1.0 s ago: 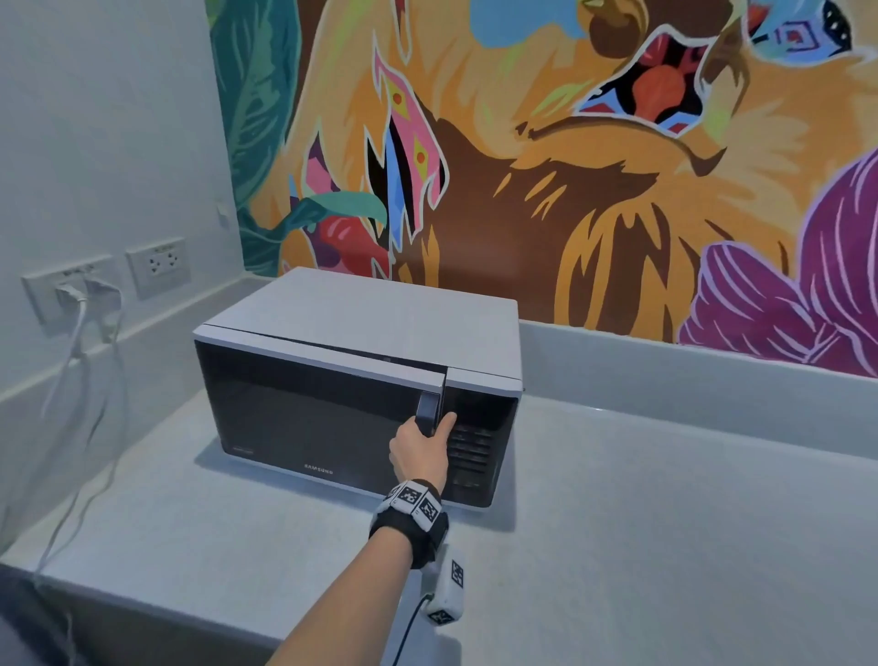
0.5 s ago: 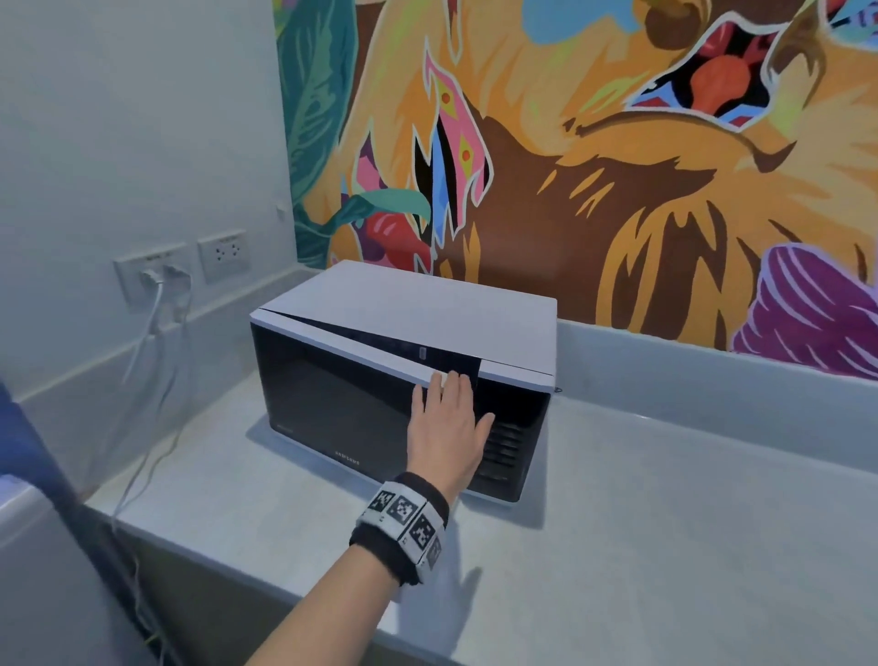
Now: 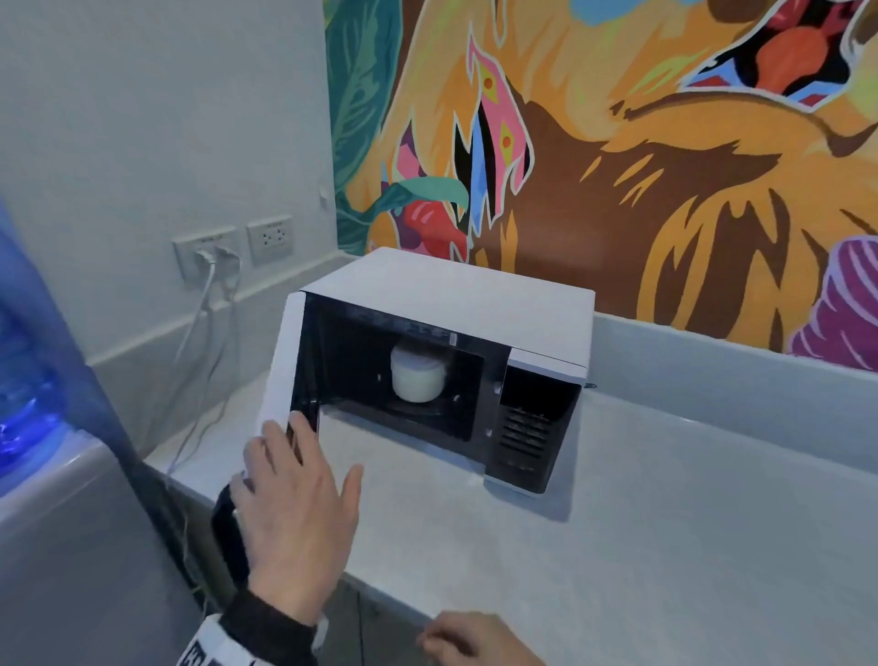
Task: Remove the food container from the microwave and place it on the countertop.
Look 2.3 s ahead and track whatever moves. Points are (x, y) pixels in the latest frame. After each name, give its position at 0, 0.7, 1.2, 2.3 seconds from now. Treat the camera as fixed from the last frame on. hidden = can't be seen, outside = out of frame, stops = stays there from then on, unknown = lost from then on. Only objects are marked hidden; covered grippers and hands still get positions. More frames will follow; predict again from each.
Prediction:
round translucent food container: (418, 372) (418, 372) (405, 377) (662, 586)

